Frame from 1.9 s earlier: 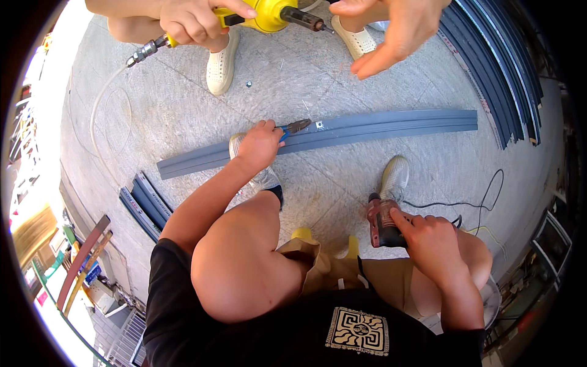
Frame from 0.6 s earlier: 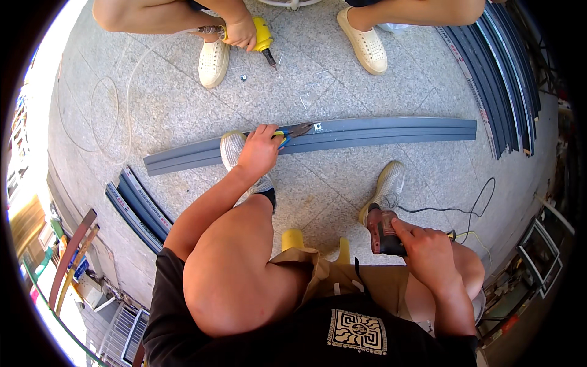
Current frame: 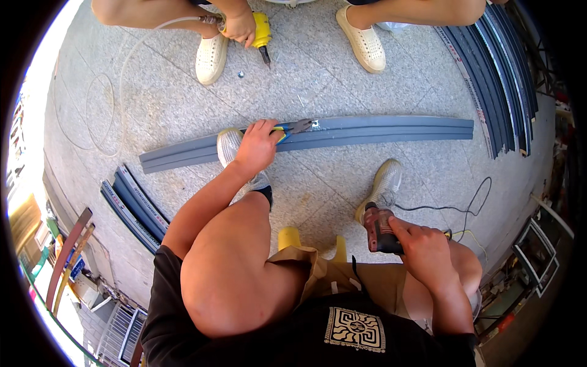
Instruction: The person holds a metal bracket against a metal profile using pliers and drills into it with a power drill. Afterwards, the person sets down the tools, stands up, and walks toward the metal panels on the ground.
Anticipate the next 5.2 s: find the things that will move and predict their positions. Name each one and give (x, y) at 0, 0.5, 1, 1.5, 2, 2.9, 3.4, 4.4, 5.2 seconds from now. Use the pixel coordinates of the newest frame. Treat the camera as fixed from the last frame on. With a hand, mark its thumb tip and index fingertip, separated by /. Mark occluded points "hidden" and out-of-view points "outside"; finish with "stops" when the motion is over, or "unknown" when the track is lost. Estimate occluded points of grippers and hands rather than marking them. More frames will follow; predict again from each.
blue and yellow handled pliers: (290, 129) (290, 129) (291, 129) (291, 128) (291, 124) (291, 125) (291, 127) (292, 126) (221, 128)
red power drill: (382, 230) (381, 230) (380, 231) (380, 231) (379, 231) (379, 231) (379, 231) (379, 230) (452, 218)
left hand: (275, 142)/(281, 130) (271, 136)/(279, 125) (273, 135)/(278, 126) (282, 144)/(281, 124) (276, 132)/(283, 117) (278, 136)/(281, 120) (279, 137)/(282, 122) (274, 130)/(283, 115) (228, 153)/(223, 129)

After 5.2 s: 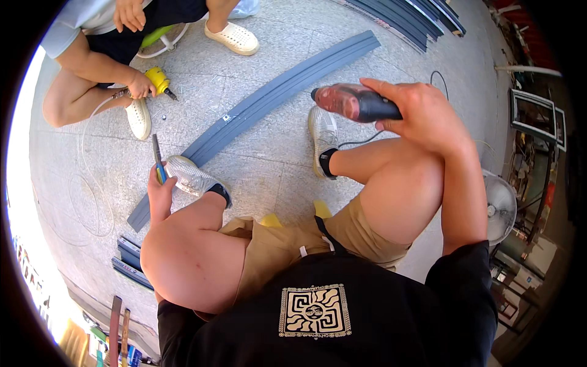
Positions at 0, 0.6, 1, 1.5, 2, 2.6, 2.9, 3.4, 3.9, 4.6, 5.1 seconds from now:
blue and yellow handled pliers: (159, 162) (85, 192) (118, 171) (126, 174) (145, 184) (157, 185) (159, 181) (189, 177) (191, 184) (203, 185) (202, 185)
red power drill: (353, 102) (393, 147) (371, 167) (360, 172) hidden hidden hidden hidden hidden hidden hidden
small silver metal bracket: hidden hidden hidden (374, 169) (387, 154) (406, 128) (418, 112) (273, 110) (241, 112) stops
left hand: (171, 178)/(162, 163) (98, 192)/(92, 178) (126, 193)/(124, 167) (136, 196)/(134, 175) (152, 206)/(149, 187) (161, 203)/(162, 189) (164, 196)/(170, 194) (196, 198)/(203, 174) (197, 210)/(204, 177) (205, 213)/(210, 171) (205, 215)/(214, 176)
right hand: (383, 123)/(367, 85) (399, 157)/(391, 157) (376, 179)/(367, 175) (361, 185)/(350, 188) (377, 175)/(380, 174) (378, 166)/(380, 170) (416, 91)/(412, 84) (286, 101)/(281, 100) (255, 114)/(245, 99) (237, 112)/(232, 110) (234, 110)/(228, 106)

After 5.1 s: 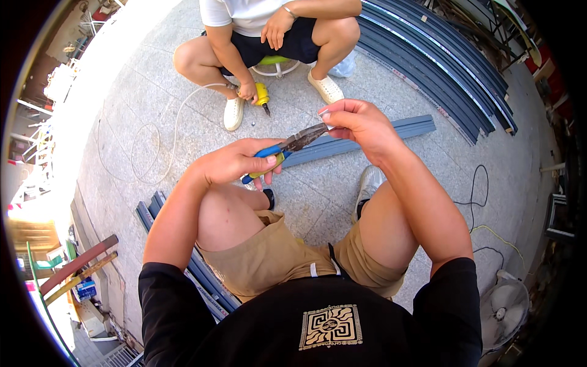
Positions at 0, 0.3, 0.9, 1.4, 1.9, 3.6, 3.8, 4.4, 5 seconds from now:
blue and yellow handled pliers: (285, 148) (286, 147) (286, 149) (290, 143) (292, 146) (291, 147) (291, 147) (288, 142) (299, 137)
small silver metal bracket: (327, 121) (326, 120) (328, 117) (330, 112) (332, 111) (334, 121) (333, 120) (328, 111) (331, 104)
left hand: (280, 159)/(292, 152) (282, 160)/(293, 149) (281, 157)/(291, 156) (287, 156)/(297, 144) (289, 155)/(299, 144) (285, 156)/(297, 148) (286, 156)/(297, 148) (283, 150)/(289, 157) (296, 142)/(299, 138)
right hand: (325, 114)/(321, 113) (324, 116)/(321, 115) (325, 111)/(322, 113) (328, 108)/(324, 107) (330, 108)/(326, 107) (326, 109)/(326, 113) (326, 109)/(326, 113) (332, 94)/(327, 112) (304, 116)/(310, 143)

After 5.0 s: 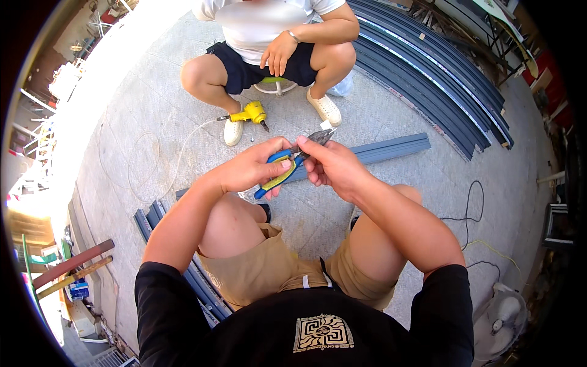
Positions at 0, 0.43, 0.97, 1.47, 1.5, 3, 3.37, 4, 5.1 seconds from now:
blue and yellow handled pliers: (295, 156) (319, 144) (334, 133) (294, 126) (290, 127) (271, 128) (271, 126) (271, 135) (245, 140)
small silver metal bracket: (327, 126) (352, 116) (364, 119) (322, 109) (320, 110) (299, 106) (298, 104) (300, 116) hidden
left hand: (292, 161)/(295, 157) (319, 168)/(311, 141) (312, 157)/(314, 132) (280, 143)/(275, 127) (277, 143)/(273, 128) (259, 146)/(253, 135) (259, 145)/(252, 135) (257, 153)/(252, 142) (248, 158)/(236, 148)
right hand: (300, 137)/(306, 162) (325, 123)/(317, 135) (337, 122)/(326, 129) (330, 148)/(326, 154) (332, 149)/(328, 155) (389, 124)/(379, 128) (392, 123)/(381, 127) (414, 121)/(400, 123) (366, 267)/(361, 268)

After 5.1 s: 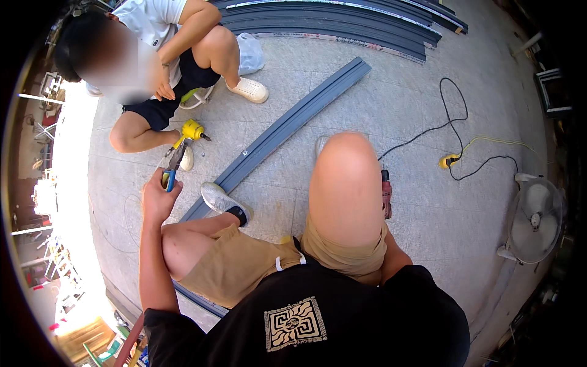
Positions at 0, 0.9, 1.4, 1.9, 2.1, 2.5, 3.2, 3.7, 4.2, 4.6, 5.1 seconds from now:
blue and yellow handled pliers: (173, 167) (186, 166) (181, 162) (191, 172) (202, 175) (221, 181) (240, 178) (251, 177) stops
red power drill: (386, 195) (452, 129) (533, 116) (372, 89) (308, 69) (288, 94) (291, 127) (297, 133) (287, 144) stops
small silver metal bracket: hidden (201, 137) (194, 134) (197, 151) (206, 153) (231, 162) (251, 163) (263, 164) stops
left hand: (183, 180)/(170, 177) (186, 184)/(175, 178) (182, 181)/(172, 176) (195, 189)/(186, 186) (210, 189)/(201, 185) (226, 196)/(220, 189) (232, 189)/(228, 182) (241, 186)/(239, 178) stops
right hand: (371, 214)/(368, 216) (440, 159)/(434, 158) (513, 179)/(499, 121) (418, 145)/(408, 79) (344, 108)/(342, 74) (306, 108)/(314, 93) (304, 138)/(305, 113) (309, 141)/(310, 119) (302, 153)/(296, 127) (298, 153)/(287, 125) (300, 153)/(292, 128)

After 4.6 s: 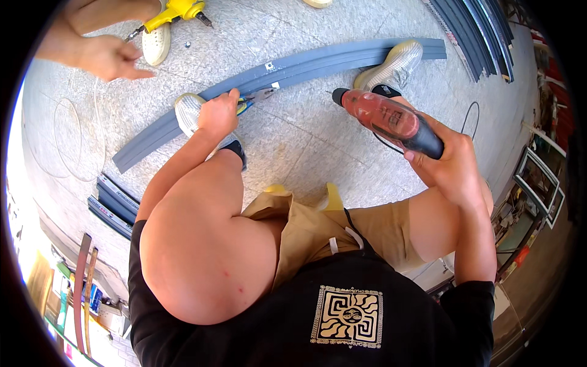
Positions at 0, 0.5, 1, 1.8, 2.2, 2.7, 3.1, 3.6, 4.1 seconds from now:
blue and yellow handled pliers: (250, 99) (250, 99) (250, 99) (253, 99) (251, 100) (268, 101) (268, 100) (271, 101) (255, 99)
small silver metal bracket: (275, 85) (275, 86) (276, 85) (276, 85) (276, 86) (295, 101) (292, 100) (299, 96) (279, 85)
left hand: (229, 107)/(231, 99) (229, 107)/(231, 99) (229, 105)/(231, 99) (231, 105)/(232, 99) (230, 106)/(232, 99) (241, 102)/(250, 92) (244, 100)/(251, 92) (243, 107)/(250, 94) (236, 109)/(235, 99)
right hand: (412, 156)/(412, 107) (412, 157)/(413, 113) (410, 157)/(413, 113) (407, 157)/(413, 118) stops

